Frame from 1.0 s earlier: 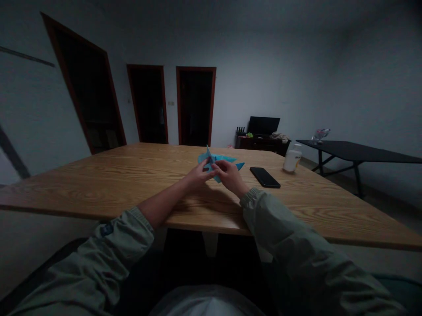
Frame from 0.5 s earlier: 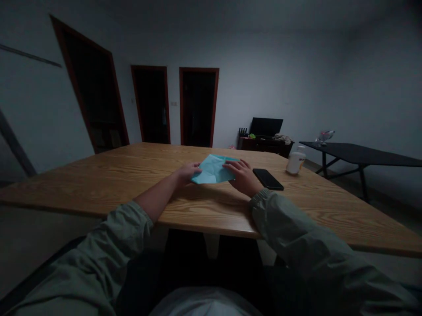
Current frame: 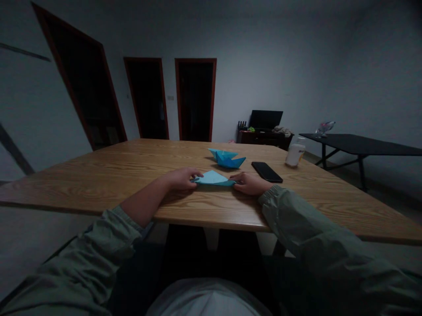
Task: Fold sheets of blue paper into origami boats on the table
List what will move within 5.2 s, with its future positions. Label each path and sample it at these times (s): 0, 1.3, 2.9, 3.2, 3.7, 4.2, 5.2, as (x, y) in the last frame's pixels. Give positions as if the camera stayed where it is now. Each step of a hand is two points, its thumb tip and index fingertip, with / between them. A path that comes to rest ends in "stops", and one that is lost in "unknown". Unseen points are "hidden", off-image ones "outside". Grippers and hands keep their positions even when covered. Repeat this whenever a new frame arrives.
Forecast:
light blue origami paper: (214, 179) (211, 171) (211, 182) (212, 183) (209, 184) (209, 174) (204, 175)
left hand: (196, 187)/(203, 179) (206, 168)/(205, 170) (208, 181)/(209, 183) (206, 176)/(208, 171) (208, 182)/(203, 175) (207, 171)/(205, 169) unknown
right hand: (234, 186)/(229, 184) (214, 175)/(214, 174) (221, 183)/(219, 183) (218, 175)/(217, 172) (214, 180)/(216, 178) (215, 171)/(213, 169) (213, 178)/(211, 176)

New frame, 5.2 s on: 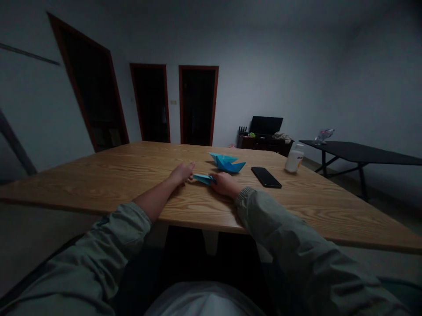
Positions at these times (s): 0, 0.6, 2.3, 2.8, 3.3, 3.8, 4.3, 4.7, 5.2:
light blue origami paper: (203, 178) (212, 164) (209, 182) (208, 173) (205, 164) (204, 168) stops
right hand: (212, 182)/(210, 180) (220, 168)/(215, 155) (216, 179)/(212, 174) (217, 170)/(212, 168) (207, 172)/(209, 157) (203, 177)/(206, 158) (204, 175)/(204, 159) (202, 174)/(200, 160) (202, 174)/(198, 162)

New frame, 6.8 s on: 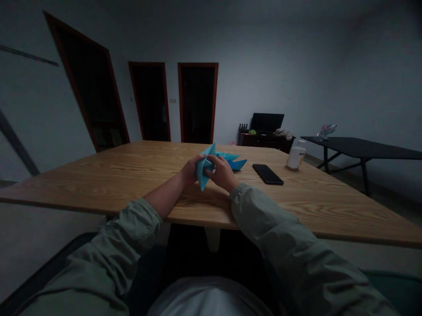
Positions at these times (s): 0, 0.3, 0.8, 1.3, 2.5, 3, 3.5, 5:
light blue origami paper: (204, 167) (207, 160) (211, 149) (198, 153) (200, 167) stops
darker blue origami paper: (234, 164) (234, 164) (234, 164) (234, 164) (234, 164) (225, 166) (228, 158) (206, 158)
right hand: (205, 168)/(204, 158) (203, 171)/(207, 156) (226, 155)/(225, 154) (216, 152)/(216, 144) (212, 184)/(213, 184) (231, 164)/(232, 160) (234, 160)/(233, 159) (226, 154)/(221, 158)

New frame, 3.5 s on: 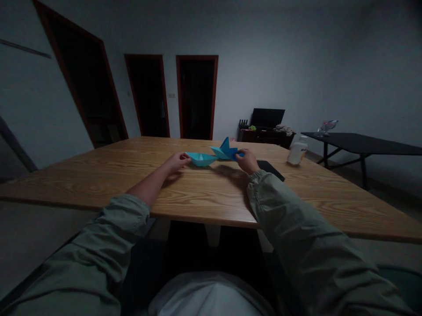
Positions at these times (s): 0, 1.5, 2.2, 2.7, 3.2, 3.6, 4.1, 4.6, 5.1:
darker blue origami paper: (229, 150) (205, 147) (208, 148) (209, 147) (211, 148) (210, 144) (211, 153) (210, 152) (210, 149)
left hand: (193, 160)/(191, 160) (204, 148)/(200, 147) (206, 148)/(204, 144) (211, 158)/(211, 150) (205, 154)/(204, 144) (211, 150)/(212, 147) (216, 161)/(213, 152) (208, 158)/(206, 155) (204, 153)/(204, 149)
right hand: (235, 154)/(234, 153) (227, 147)/(222, 152) (216, 153)/(218, 157) (207, 165)/(213, 145) (222, 156)/(221, 145) (211, 162)/(207, 151) (214, 156)/(219, 158) (220, 157)/(222, 158) (224, 154)/(225, 151)

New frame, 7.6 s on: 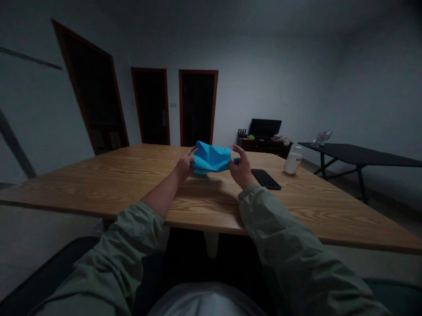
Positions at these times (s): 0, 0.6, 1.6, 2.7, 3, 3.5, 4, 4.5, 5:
darker blue origami paper: (212, 158) (220, 181) (222, 212) (212, 192) (213, 192) (211, 188) (214, 193) (217, 193) (218, 191)
right hand: (232, 163)/(234, 146) (238, 172)/(236, 159) (230, 189)/(226, 189) (225, 189)/(228, 180) (227, 192)/(227, 184) (238, 202)/(225, 197) (254, 205)/(240, 198) (248, 193)/(243, 194) (223, 187)/(218, 179)

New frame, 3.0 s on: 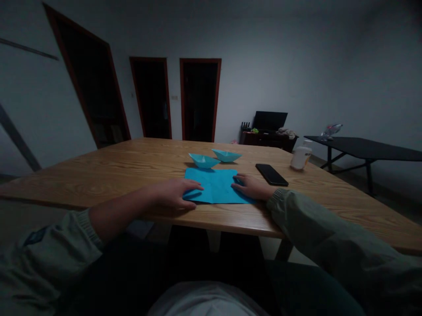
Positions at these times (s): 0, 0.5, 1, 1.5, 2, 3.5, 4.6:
left hand: (194, 207)/(204, 190) (181, 192)/(194, 190) (183, 198)/(192, 200) (198, 206)/(204, 190) (216, 208)/(219, 195) (213, 197)/(217, 194) (208, 181)/(208, 164)
right hand: (232, 186)/(232, 178) (244, 197)/(230, 191) (262, 200)/(246, 193) (256, 188)/(249, 189) (228, 180)/(221, 171) (224, 203)/(220, 202) (229, 178)/(229, 163)

